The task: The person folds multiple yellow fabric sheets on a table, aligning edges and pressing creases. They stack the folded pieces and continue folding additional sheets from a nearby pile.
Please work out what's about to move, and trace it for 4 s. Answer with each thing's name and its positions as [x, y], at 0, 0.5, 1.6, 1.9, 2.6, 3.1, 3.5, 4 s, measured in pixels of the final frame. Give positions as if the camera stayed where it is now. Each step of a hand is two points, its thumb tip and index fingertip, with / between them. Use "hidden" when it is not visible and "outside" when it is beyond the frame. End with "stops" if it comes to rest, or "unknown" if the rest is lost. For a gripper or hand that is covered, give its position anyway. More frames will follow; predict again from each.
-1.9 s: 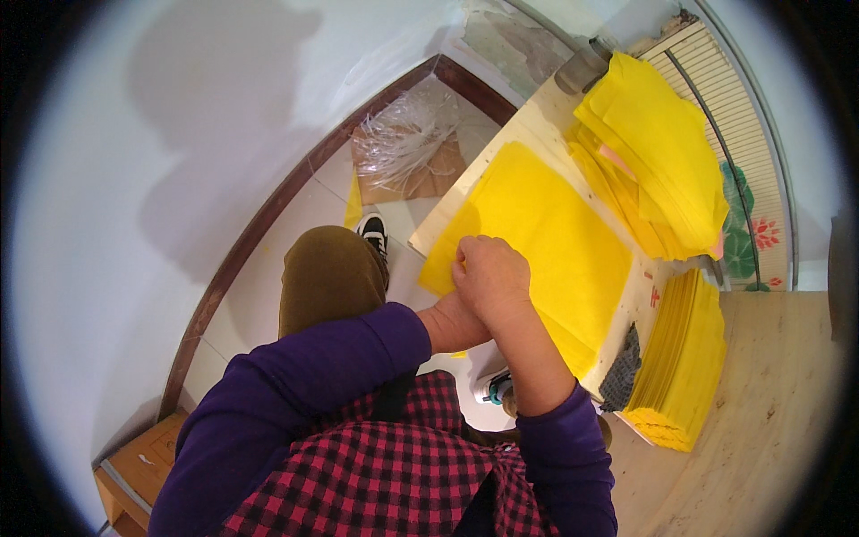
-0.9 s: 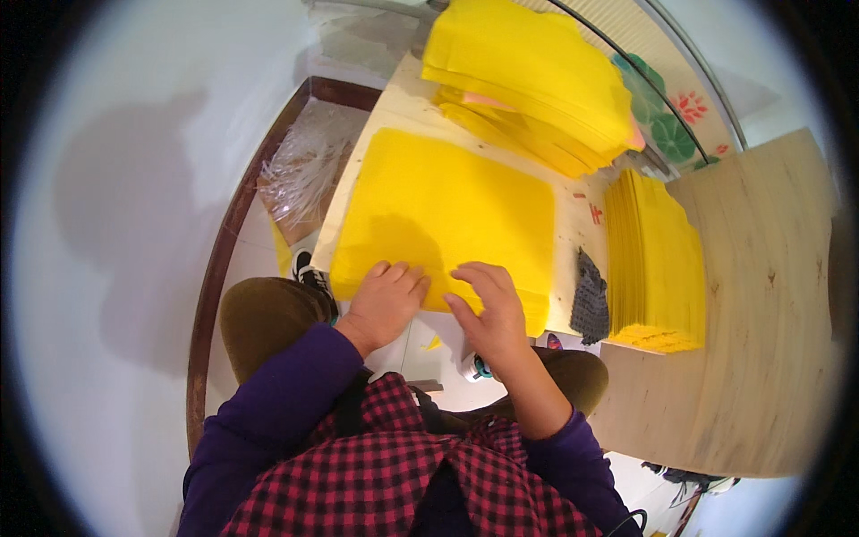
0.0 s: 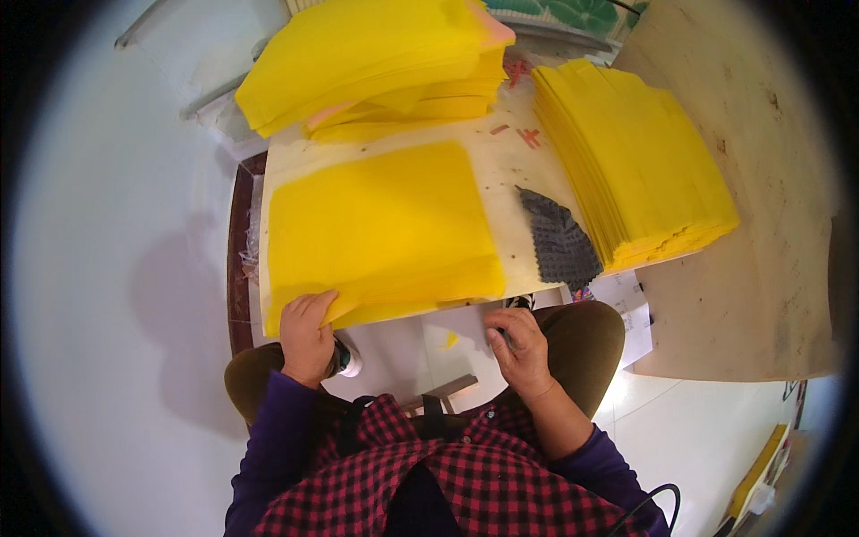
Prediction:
bundle of yellow fabric sheets: [378, 228] [380, 225] [373, 236] [365, 238] [361, 247] stops
left hand: [322, 320]/[332, 292] [309, 302]/[317, 288] [323, 311]/[326, 289] [297, 330]/[294, 299] [298, 316]/[268, 282] [301, 313]/[275, 279] [304, 312]/[275, 276] [302, 310]/[272, 270]
right hand: [489, 333]/[489, 320] [487, 330]/[491, 314] [478, 264]/[474, 253] [483, 263]/[477, 250] [486, 262]/[481, 248] [486, 261]/[481, 231] [487, 259]/[483, 231] [486, 257]/[485, 225]

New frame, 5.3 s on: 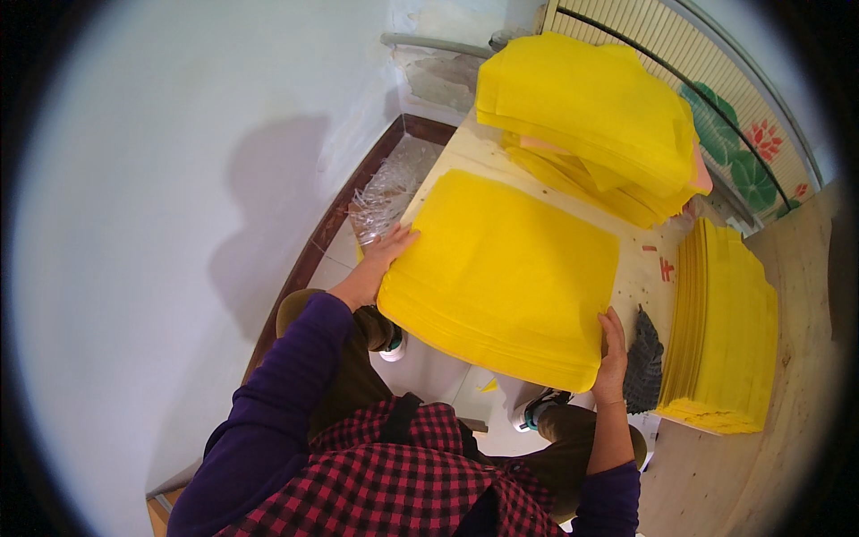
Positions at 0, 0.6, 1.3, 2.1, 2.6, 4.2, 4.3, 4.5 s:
left hand: [412, 269]/[418, 230] [409, 271]/[422, 243] [411, 266]/[413, 258] [403, 247]/[397, 252] [403, 260]/[390, 257] [394, 262]/[385, 260] stops
right hand: [583, 343]/[599, 315] [584, 344]/[596, 320] [586, 340]/[591, 332] [594, 324]/[597, 321] [591, 324]/[597, 323] [591, 328]/[602, 310] stops

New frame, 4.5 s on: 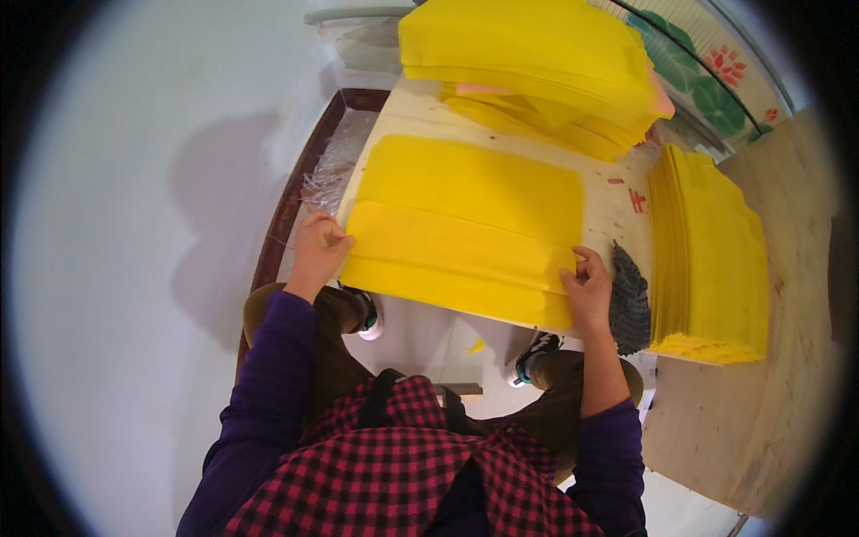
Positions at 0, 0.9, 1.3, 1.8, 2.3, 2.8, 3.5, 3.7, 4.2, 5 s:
left hand: [348, 241]/[339, 239] [355, 239]/[346, 239] [353, 240]/[345, 238] [354, 234]/[349, 217] [464, 255]/[455, 216] [393, 232]/[374, 199] [368, 250]/[366, 236] [365, 262]/[377, 260] [352, 251]/[366, 248] [346, 205]/[358, 207]
right hand: [565, 273]/[575, 251] [401, 249]/[430, 210] [428, 253]/[463, 216] [515, 254]/[555, 229] unknown

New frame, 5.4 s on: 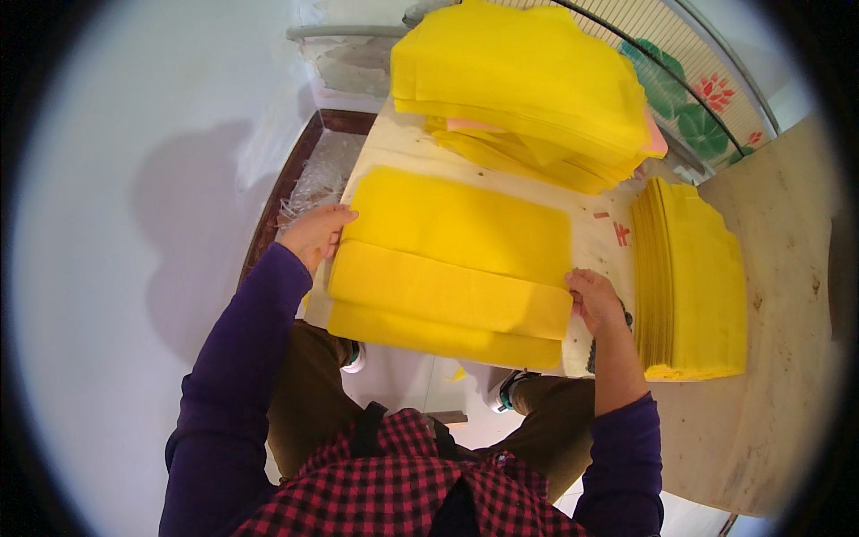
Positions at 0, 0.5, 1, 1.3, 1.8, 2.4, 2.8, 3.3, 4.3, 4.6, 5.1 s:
left hand: [352, 212]/[357, 212] [368, 205]/[374, 194] [365, 206]/[373, 197] [369, 199]/[374, 198] [362, 201]/[363, 198] [345, 225]/[349, 217] [349, 223]/[356, 202] [356, 218]/[359, 198] [349, 215]/[354, 204] [350, 220]/[351, 207] [345, 227]/[351, 217]
right hand: [567, 272]/[561, 274] [558, 250]/[554, 244] [564, 245]/[563, 238] [565, 238]/[563, 229] [569, 248]/[569, 241] [559, 267]/[561, 261] [560, 265]/[563, 262] [560, 264]/[564, 259] [565, 258]/[564, 256] [563, 266]/[565, 262] [560, 275]/[563, 274]

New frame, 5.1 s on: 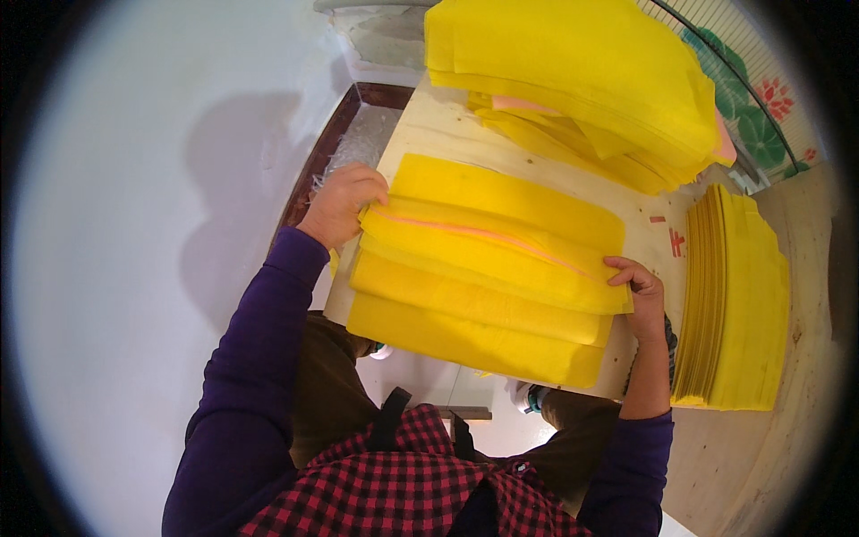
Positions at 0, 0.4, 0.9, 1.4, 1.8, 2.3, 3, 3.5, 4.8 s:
left hand: [374, 212]/[380, 202] [354, 187]/[364, 179] [474, 255]/[485, 210] [466, 260]/[480, 216] [471, 262]/[484, 218] [472, 273]/[485, 224] unknown
right hand: [608, 282]/[612, 282] [600, 291]/[607, 285] [600, 291]/[602, 283] [646, 276]/[636, 252] [629, 283]/[624, 259] [630, 284]/[629, 260] [562, 260]/[584, 221] [608, 263]/[621, 241] [599, 242]/[608, 225]

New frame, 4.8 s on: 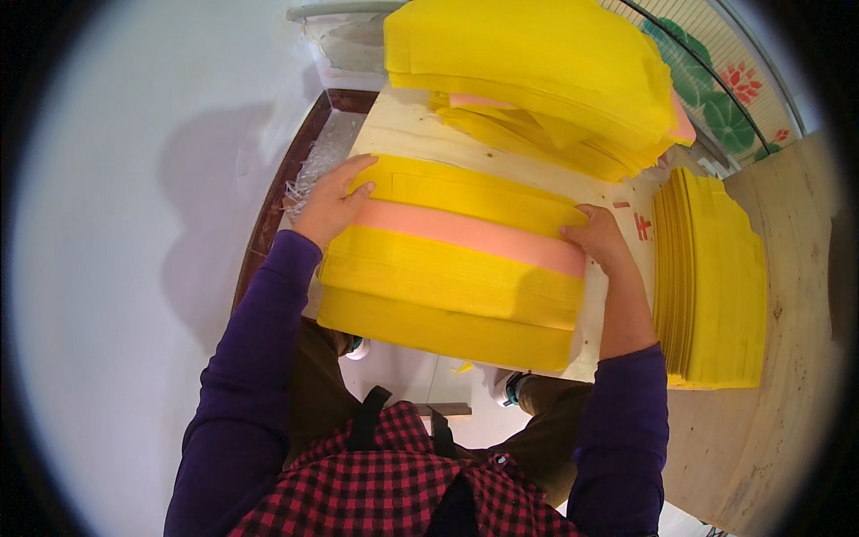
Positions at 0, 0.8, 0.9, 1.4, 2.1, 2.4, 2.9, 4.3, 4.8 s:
bundle of yellow fabric sheets: [460, 246] [461, 257] [461, 259] [460, 264] [463, 261] [463, 262] [462, 261] [441, 261] [453, 258]
left hand: [368, 187]/[372, 158] [397, 213]/[416, 192] [395, 215]/[413, 201] [393, 234]/[410, 221] [402, 242]/[412, 230] [405, 243]/[413, 231] [404, 243]/[412, 233] [414, 250]/[422, 238] [418, 256]/[428, 232]
right hand: [563, 230]/[571, 214] [570, 269]/[565, 255] [568, 270]/[565, 255] [590, 279]/[579, 262] [470, 293]/[480, 253] [478, 286]/[499, 245] [486, 274]/[508, 234] [548, 266]/[560, 236] [408, 229]/[440, 196]

